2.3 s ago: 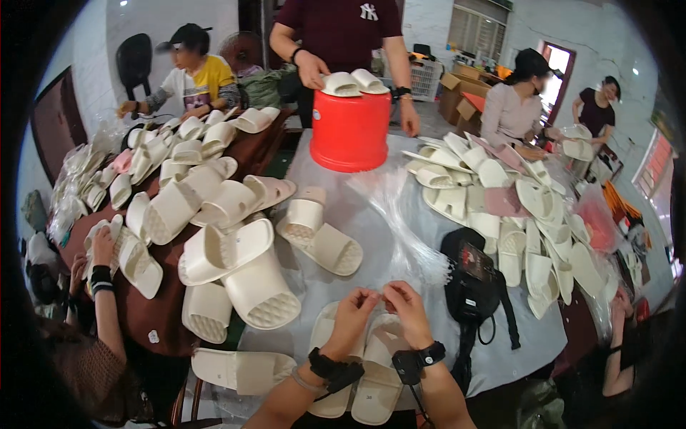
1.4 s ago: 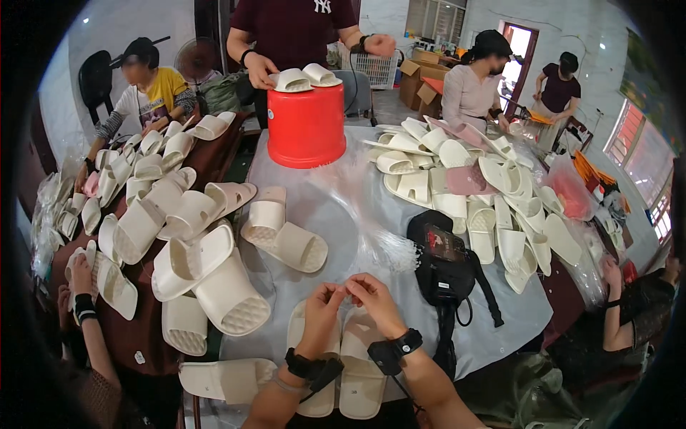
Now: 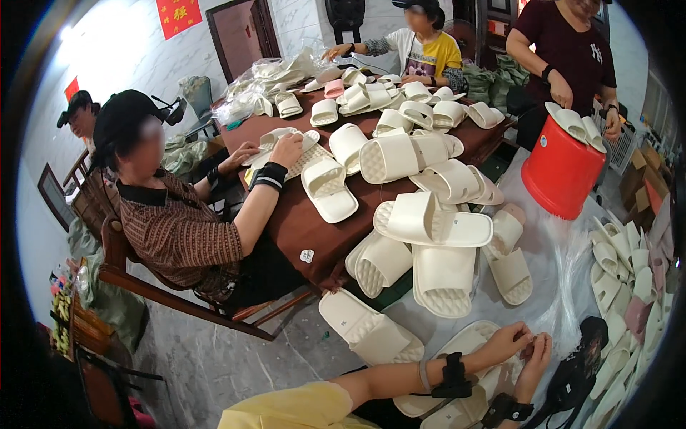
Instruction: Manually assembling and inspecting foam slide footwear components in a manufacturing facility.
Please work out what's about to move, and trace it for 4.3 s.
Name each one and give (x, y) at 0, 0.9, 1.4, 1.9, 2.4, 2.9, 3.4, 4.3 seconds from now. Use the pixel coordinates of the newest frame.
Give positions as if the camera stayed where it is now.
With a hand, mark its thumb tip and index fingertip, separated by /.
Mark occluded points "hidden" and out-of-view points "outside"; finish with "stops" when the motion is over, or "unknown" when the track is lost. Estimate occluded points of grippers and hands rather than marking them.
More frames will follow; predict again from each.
left hand: (530, 336)/(526, 340) (523, 339)/(523, 341) (522, 340)/(521, 343) (521, 339)/(521, 341) (526, 332)/(524, 336) (525, 336)/(523, 339) (527, 338)/(527, 330) (381, 370)/(376, 328)

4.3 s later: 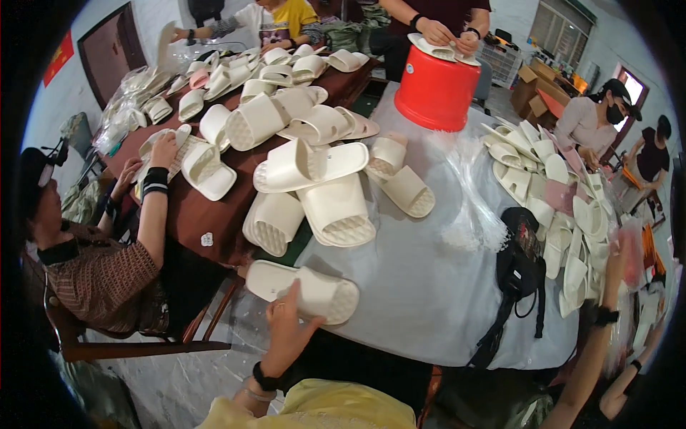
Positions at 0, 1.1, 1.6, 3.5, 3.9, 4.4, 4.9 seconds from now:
cream foam slide slipper: (302, 292) (382, 299) (427, 290) stops
cream foam slide slipper: (209, 171) (196, 187) (390, 303) (381, 316) (381, 316) (381, 316) (366, 313)
thin clear plastic tie: hidden hidden hidden hidden hidden (431, 378) (362, 300)
left hand: (322, 321)/(295, 283) (182, 184)/(180, 170) (377, 305)/(392, 270) (464, 313)/(464, 315) (290, 313)/(301, 320) (350, 344)/(358, 357) (362, 322)/(368, 320)
right hand: (620, 256)/(624, 248) (395, 308)/(411, 272) (460, 291)/(462, 268) (488, 389)/(498, 376) (431, 394)/(430, 401) (437, 347)/(434, 352) (368, 284)/(370, 284)

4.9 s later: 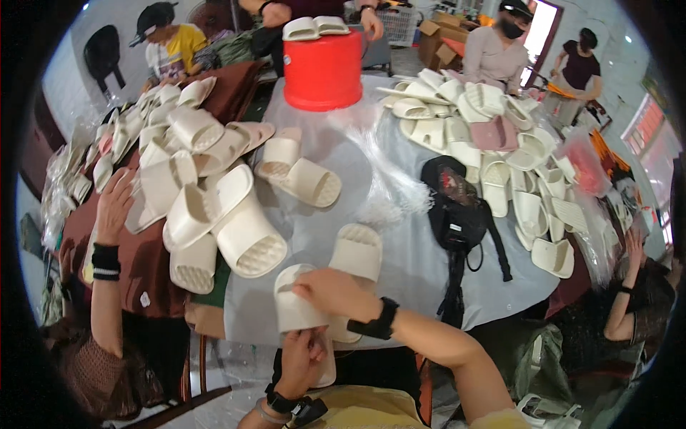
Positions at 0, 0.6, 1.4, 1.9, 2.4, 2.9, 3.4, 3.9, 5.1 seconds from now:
cream foam slide slipper: (354, 275) (354, 275) (352, 282) (362, 294) (366, 296) (364, 298) (369, 293) stops
thin clear plastic tie: (300, 306) (311, 310) (354, 279) (355, 287) (357, 294) (353, 294) (359, 282) (350, 218) (354, 235)
left hand: (310, 328)/(315, 324) (299, 361)/(302, 350) (357, 253)/(353, 241) (356, 271)/(354, 267) (361, 280)/(362, 271) (357, 280)/(362, 274) (354, 265)/(356, 254) (351, 222)/(348, 214) (347, 239)/(348, 241)
right hand: (297, 289)/(302, 288) (317, 282)/(317, 276) (354, 299)/(343, 296) (365, 292)/(356, 289) (367, 299)/(359, 300) (356, 297)/(358, 284) (370, 316)/(363, 316) (357, 220)/(347, 222) (365, 234)/(357, 230)

